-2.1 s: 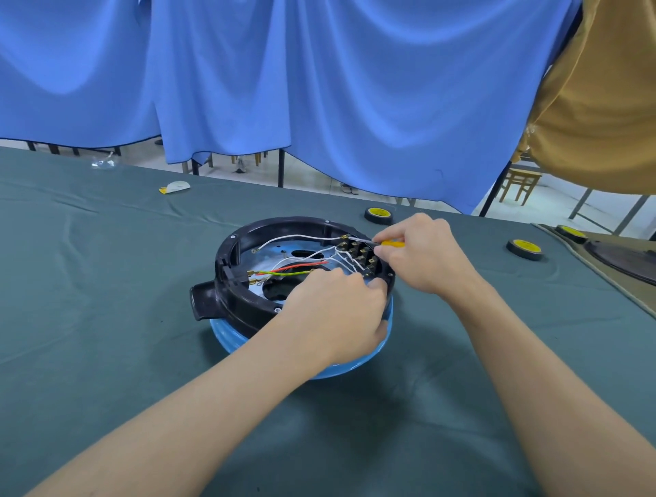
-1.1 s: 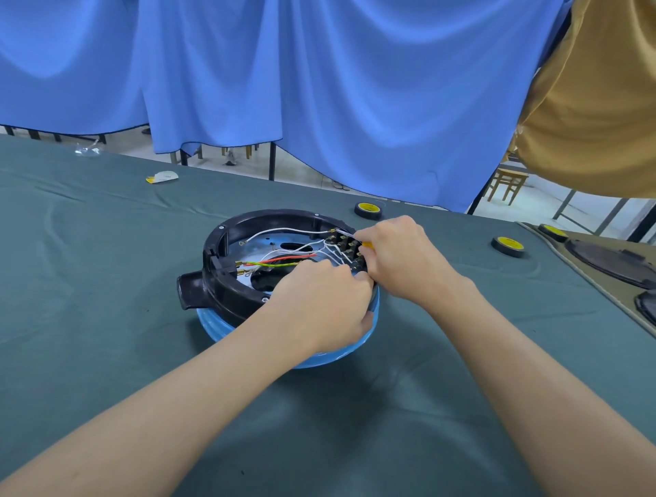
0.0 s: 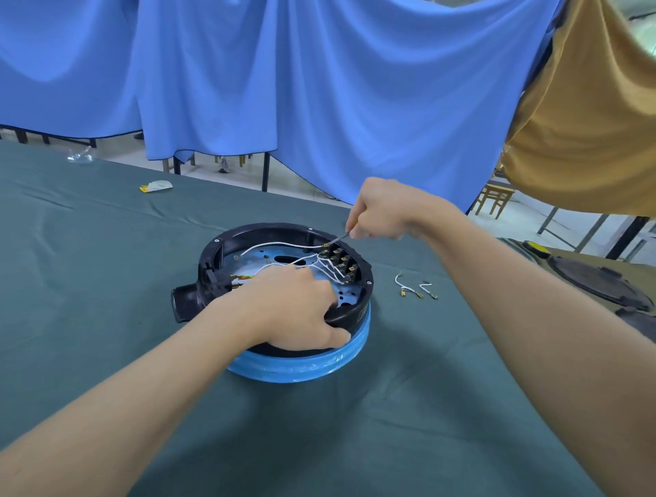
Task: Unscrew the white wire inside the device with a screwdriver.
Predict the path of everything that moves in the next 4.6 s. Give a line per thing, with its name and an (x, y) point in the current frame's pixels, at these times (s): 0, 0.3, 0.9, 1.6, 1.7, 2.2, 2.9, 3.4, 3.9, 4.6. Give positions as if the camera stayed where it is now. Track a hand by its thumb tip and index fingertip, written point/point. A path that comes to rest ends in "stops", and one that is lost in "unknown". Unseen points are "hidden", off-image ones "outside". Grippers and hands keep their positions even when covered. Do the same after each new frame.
yellow-handled screwdriver: (350, 233) (367, 232) (350, 233) (359, 243) (355, 239) (352, 235) (348, 240) (354, 244) (354, 252) (357, 219)
right hand: (358, 229)/(349, 236) (364, 235)/(365, 238) (361, 233)/(353, 239) (358, 241)/(352, 246) (359, 236)/(352, 242) (358, 235)/(346, 241) (352, 238)/(341, 242) (357, 245)/(351, 252) (357, 251)/(353, 258) (354, 220)/(353, 230)

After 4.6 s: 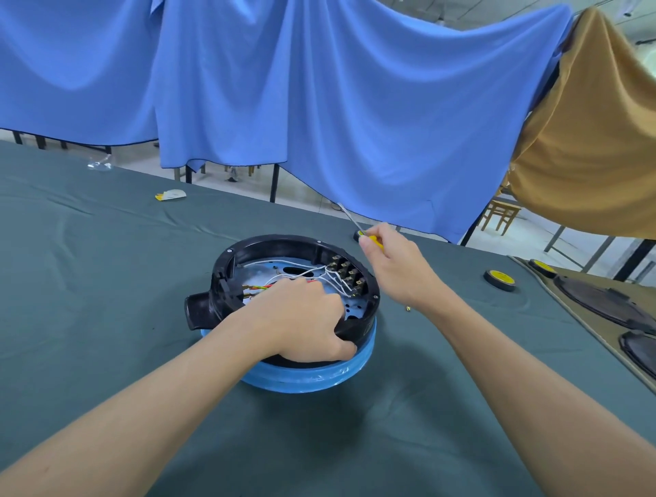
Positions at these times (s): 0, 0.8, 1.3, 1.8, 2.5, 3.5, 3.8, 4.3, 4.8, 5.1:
yellow-handled screwdriver: (365, 234) (291, 249) (348, 195) (464, 284) (464, 295) (387, 278) (383, 273) (373, 274) (370, 270) (372, 268)
long white wire: (281, 261) (266, 258) (310, 215) (440, 282) (447, 295) (443, 309) stops
left hand: (352, 344)/(317, 329) (351, 339)/(316, 327) (349, 340)/(314, 327) (353, 339)/(319, 326) (358, 339)/(324, 329) (365, 339)/(362, 306) (371, 332)/(365, 301) (362, 345)/(385, 282) stops
right hand: (362, 235)/(361, 244) (299, 257)/(295, 254) (331, 224)/(337, 226) (445, 303)/(449, 303) (452, 301)/(462, 311) (385, 276)/(390, 284) (376, 271)/(379, 279) (377, 269)/(377, 274) (377, 268)/(373, 271) (378, 265)/(373, 270)

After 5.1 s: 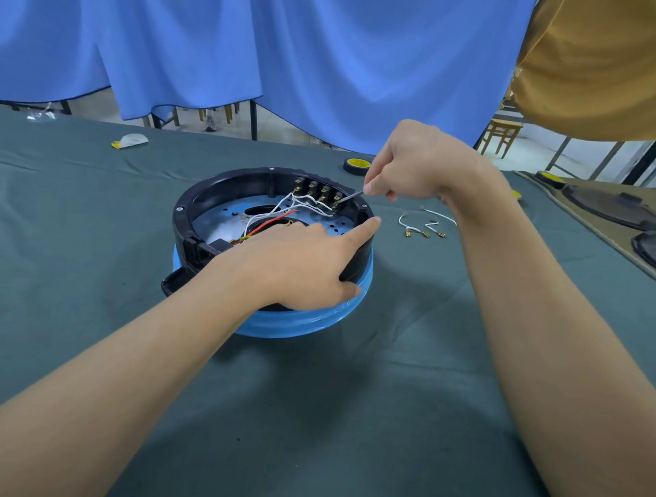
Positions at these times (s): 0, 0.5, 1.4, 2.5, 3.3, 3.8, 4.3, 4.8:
yellow-handled screwdriver: (365, 191) (363, 196) (364, 196) (365, 190) (361, 195) (365, 183) (357, 185) (349, 185)
left hand: (362, 279)/(385, 206) (363, 280)/(385, 208) (362, 277)/(385, 205) (362, 274)/(386, 206) (361, 278)/(384, 207) (360, 278)/(377, 207) (360, 277)/(368, 212) (361, 275)/(372, 210)
right hand: (371, 187)/(366, 193) (379, 183)/(374, 183) (377, 188)/(368, 198) (369, 185)/(363, 193) (363, 188)/(362, 199) (364, 176)/(363, 190) (351, 183)/(354, 190) (356, 178)/(352, 189)

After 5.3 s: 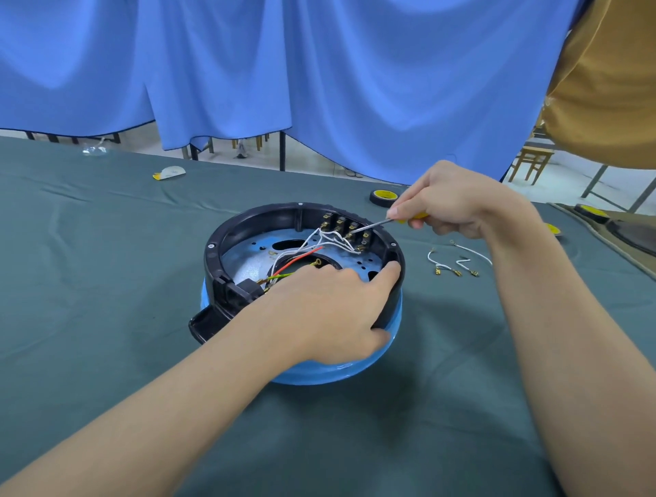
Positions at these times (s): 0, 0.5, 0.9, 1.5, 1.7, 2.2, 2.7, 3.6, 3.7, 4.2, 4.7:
yellow-handled screwdriver: (395, 218) (384, 221) (390, 226) (381, 221) (385, 220) (394, 223) (391, 222) (390, 208) (390, 207) (391, 209) (383, 216)
left hand: (390, 320)/(403, 251) (391, 320)/(398, 257) (388, 320)/(395, 257) (386, 324)/(389, 267) (386, 321)/(392, 262) (387, 320)/(393, 262) (386, 323)/(392, 262) (389, 321)/(399, 253) stops
right hand: (388, 217)/(393, 223) (383, 215)/(384, 224) (388, 222)/(389, 229) (380, 212)/(382, 223) (384, 214)/(385, 223) (391, 221)/(394, 230) (389, 214)/(394, 222) (386, 209)/(398, 217) (388, 206)/(398, 212) (386, 210)/(392, 219) (377, 210)/(380, 220)

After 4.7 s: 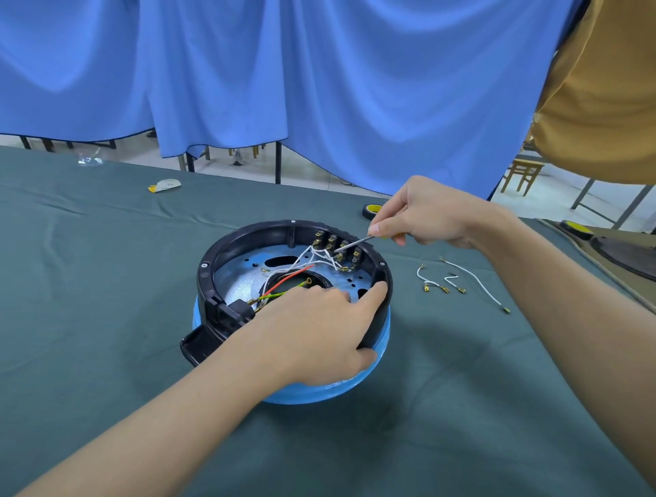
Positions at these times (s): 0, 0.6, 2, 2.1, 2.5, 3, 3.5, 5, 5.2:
yellow-handled screwdriver: (373, 236) (378, 241) (353, 221) (361, 214) (361, 225) (369, 221) (372, 227) (369, 237) (366, 240)
left hand: (381, 337)/(391, 271) (381, 341)/(392, 273) (381, 337)/(407, 269) stops
right hand: (368, 230)/(371, 240) (377, 233)/(377, 247) (350, 217)/(360, 220) (358, 215)/(368, 218) (357, 222)/(361, 230) (365, 225)/(379, 232) (368, 227)/(373, 236) (364, 233)/(363, 243) (363, 234)/(361, 247)

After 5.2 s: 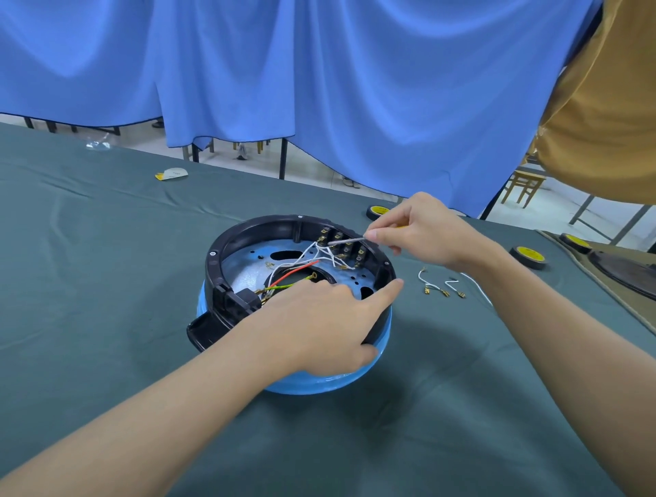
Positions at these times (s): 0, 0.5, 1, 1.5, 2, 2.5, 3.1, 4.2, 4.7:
yellow-handled screwdriver: (371, 238) (377, 244) (372, 242) (370, 233) (366, 247) (370, 249) (364, 232) (360, 216) (361, 224)
right hand: (369, 232)/(366, 244) (369, 238)/(376, 256) (368, 234)/(378, 253) (368, 229)/(372, 245) (364, 245)/(363, 253) (368, 242)/(364, 252) (356, 225)/(354, 240) (356, 218)/(361, 226) (358, 219)/(356, 226)

